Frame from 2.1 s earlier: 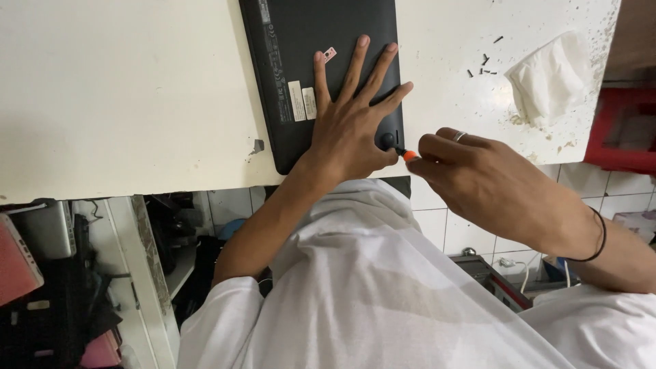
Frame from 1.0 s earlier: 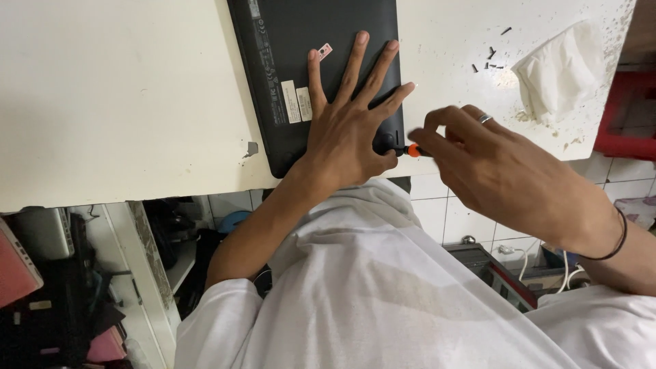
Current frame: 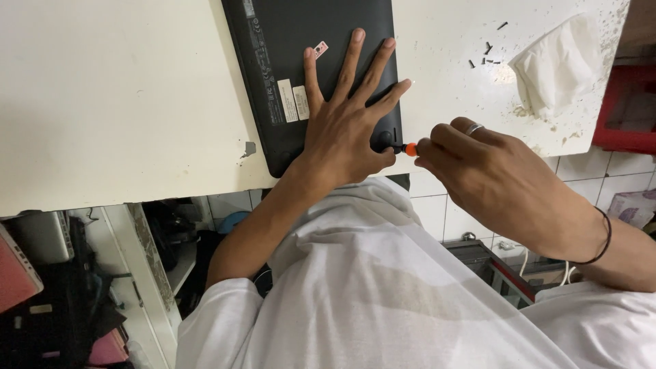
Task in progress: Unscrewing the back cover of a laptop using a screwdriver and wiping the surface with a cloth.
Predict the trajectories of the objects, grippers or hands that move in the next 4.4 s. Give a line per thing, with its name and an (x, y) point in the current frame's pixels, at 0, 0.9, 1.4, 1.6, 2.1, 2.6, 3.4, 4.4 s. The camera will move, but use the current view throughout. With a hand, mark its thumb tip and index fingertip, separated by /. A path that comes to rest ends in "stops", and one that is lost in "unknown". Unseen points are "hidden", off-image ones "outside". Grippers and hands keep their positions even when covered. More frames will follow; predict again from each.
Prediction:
orange and black screwdriver: (416, 150) (417, 153) (399, 45) (402, 11) (371, 16) (375, 9) (377, 7) (332, 16)
left hand: (388, 147)/(410, 84) (391, 150)/(409, 85) (330, 91)/(305, 19) (331, 97)/outside (332, 93)/outside (336, 89)/outside (333, 94)/outside (327, 45)/(332, 19)
right hand: (438, 155)/(433, 164) (443, 162)/(426, 169) (379, 55)/(398, 38) outside/(387, 18) (370, 5)/(361, 15) outside/(364, 6) outside/(362, 6) (309, 47)/(314, 3)

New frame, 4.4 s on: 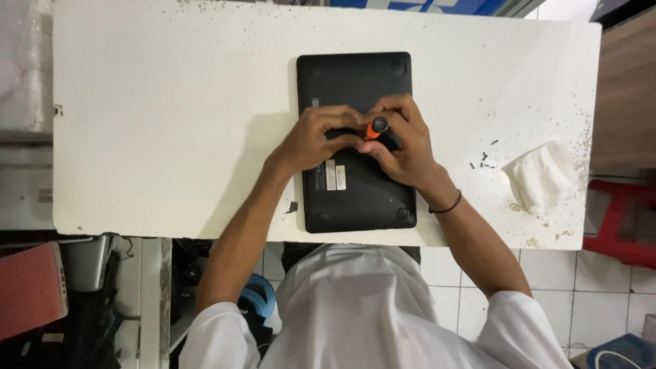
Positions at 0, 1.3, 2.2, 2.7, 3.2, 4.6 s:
orange and black screwdriver: (374, 129) (372, 125) (371, 135) (354, 144) hidden (357, 143)
left hand: (367, 144)/(372, 130) (377, 153)/(375, 131) (377, 148)/(354, 145) (362, 166)/(362, 139) (360, 166)/(347, 148) (359, 166)/(348, 148)
right hand: (357, 145)/(363, 121) (367, 130)/(372, 99) (350, 142)/(384, 139) (367, 138)/(352, 133) (367, 136)/(370, 137) (392, 130)/(364, 134)

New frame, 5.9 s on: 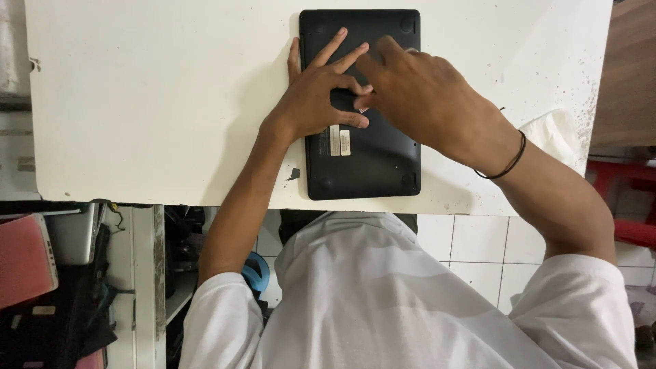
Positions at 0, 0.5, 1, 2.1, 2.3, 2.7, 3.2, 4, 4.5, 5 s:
orange and black screwdriver: hidden (371, 103) (369, 105) (368, 102) (369, 102) (370, 102) (371, 102) (391, 84) (382, 82) (388, 88)
left hand: (369, 124)/(366, 107) (371, 125)/(363, 109) (367, 110)/(366, 113) (366, 107)/(371, 100) (365, 107)/(375, 92) (367, 108)/(373, 95) (370, 108)/(365, 100) (377, 100)/(386, 84) (391, 111)/(395, 91) (393, 112)/(388, 94)
right hand: (361, 101)/(370, 65) (398, 88)/(384, 89) (403, 92)/(383, 94) (363, 104)/(360, 80) (397, 93)/(360, 90) (392, 91)/(355, 91) (388, 93)/(380, 100) (380, 97)/(393, 59) (375, 92)/(400, 45) (372, 94)/(391, 67)

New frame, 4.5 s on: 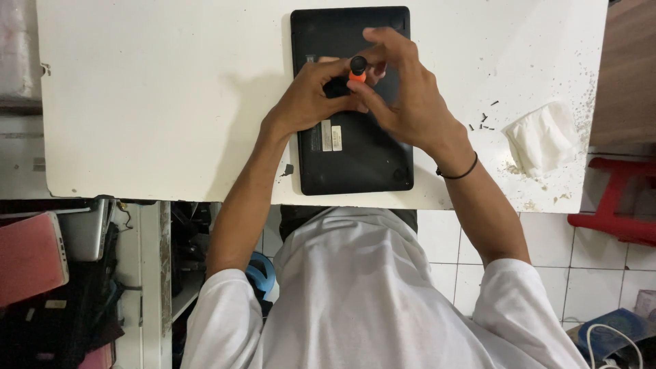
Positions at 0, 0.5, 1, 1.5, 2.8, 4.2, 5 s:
orange and black screwdriver: (358, 73) (364, 79) (366, 76) (368, 72) (372, 72) (446, 41) (562, 148)
left hand: (372, 103)/(375, 83) (374, 104)/(368, 87) (364, 99)/(361, 84) (366, 96)/(365, 81) (371, 100)/(366, 87) (369, 88)/(357, 86) (483, 126)/(476, 122)
right hand: (353, 84)/(371, 35) (350, 86)/(364, 57) (357, 80)/(357, 60) (357, 81)/(372, 57) (369, 76)/(360, 42) (438, 35)/(430, 22) (597, 144)/(580, 137)

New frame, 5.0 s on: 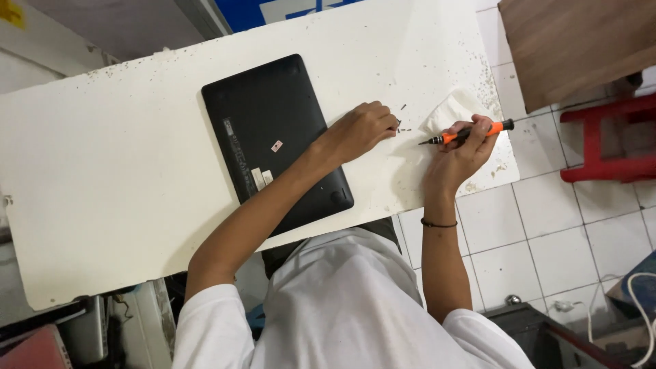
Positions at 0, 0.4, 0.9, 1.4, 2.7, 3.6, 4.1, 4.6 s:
orange and black screwdriver: (466, 133) (446, 126) (428, 137) (320, 182) (200, 191) (179, 194) (172, 189) (177, 192)
white cloth: (454, 111) (454, 111) (454, 111) (454, 111) (257, 140) (242, 178) (211, 143) (240, 208)
left hand: (396, 134)/(389, 132) (395, 136)/(391, 131) (283, 121)/(289, 117) (322, 204)/(321, 185) (200, 203)/(227, 194) (183, 203)/(206, 197) (178, 202)/(202, 196) (183, 200)/(202, 190)
right hand: (490, 122)/(477, 119) (459, 112)/(452, 112) (444, 119)/(445, 110) (316, 178)/(319, 167) (269, 156)/(248, 154) (251, 201)/(227, 198) (217, 164)/(201, 159) (255, 232)/(232, 221)

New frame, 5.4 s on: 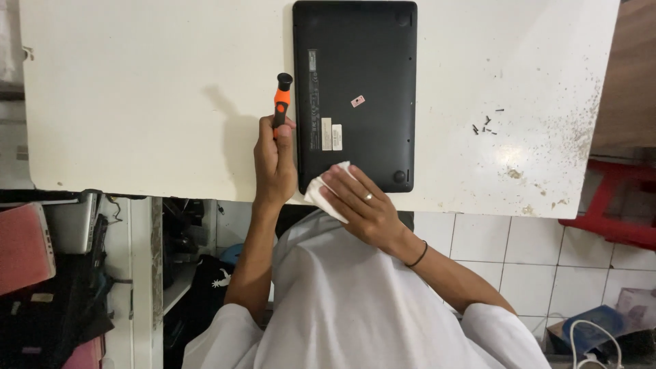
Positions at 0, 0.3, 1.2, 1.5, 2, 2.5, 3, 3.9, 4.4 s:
orange and black screwdriver: (281, 110) (296, 109) (307, 114) (308, 114) (308, 113) (294, 108) (236, 114) (271, 113) (381, 154)
white cloth: (328, 191) (390, 188) (413, 161) (408, 144) (396, 32) (308, 15) (313, 177) (543, 164) (535, 143)
left hand: (281, 129)/(293, 128) (295, 128)/(301, 130) (305, 125)/(304, 122) (305, 127)/(304, 124) (306, 128)/(305, 128) (294, 125)/(298, 124) (253, 125)/(269, 124) (285, 129)/(292, 133) (375, 166)/(373, 155)
right hand: (329, 203)/(319, 190) (377, 191)/(380, 186) (417, 166)/(416, 157) (411, 156)/(411, 140) (398, 59)/(397, 29) (313, 27)/outside (312, 216)/(293, 203) (589, 163)/(584, 154) (563, 158)/(581, 152)

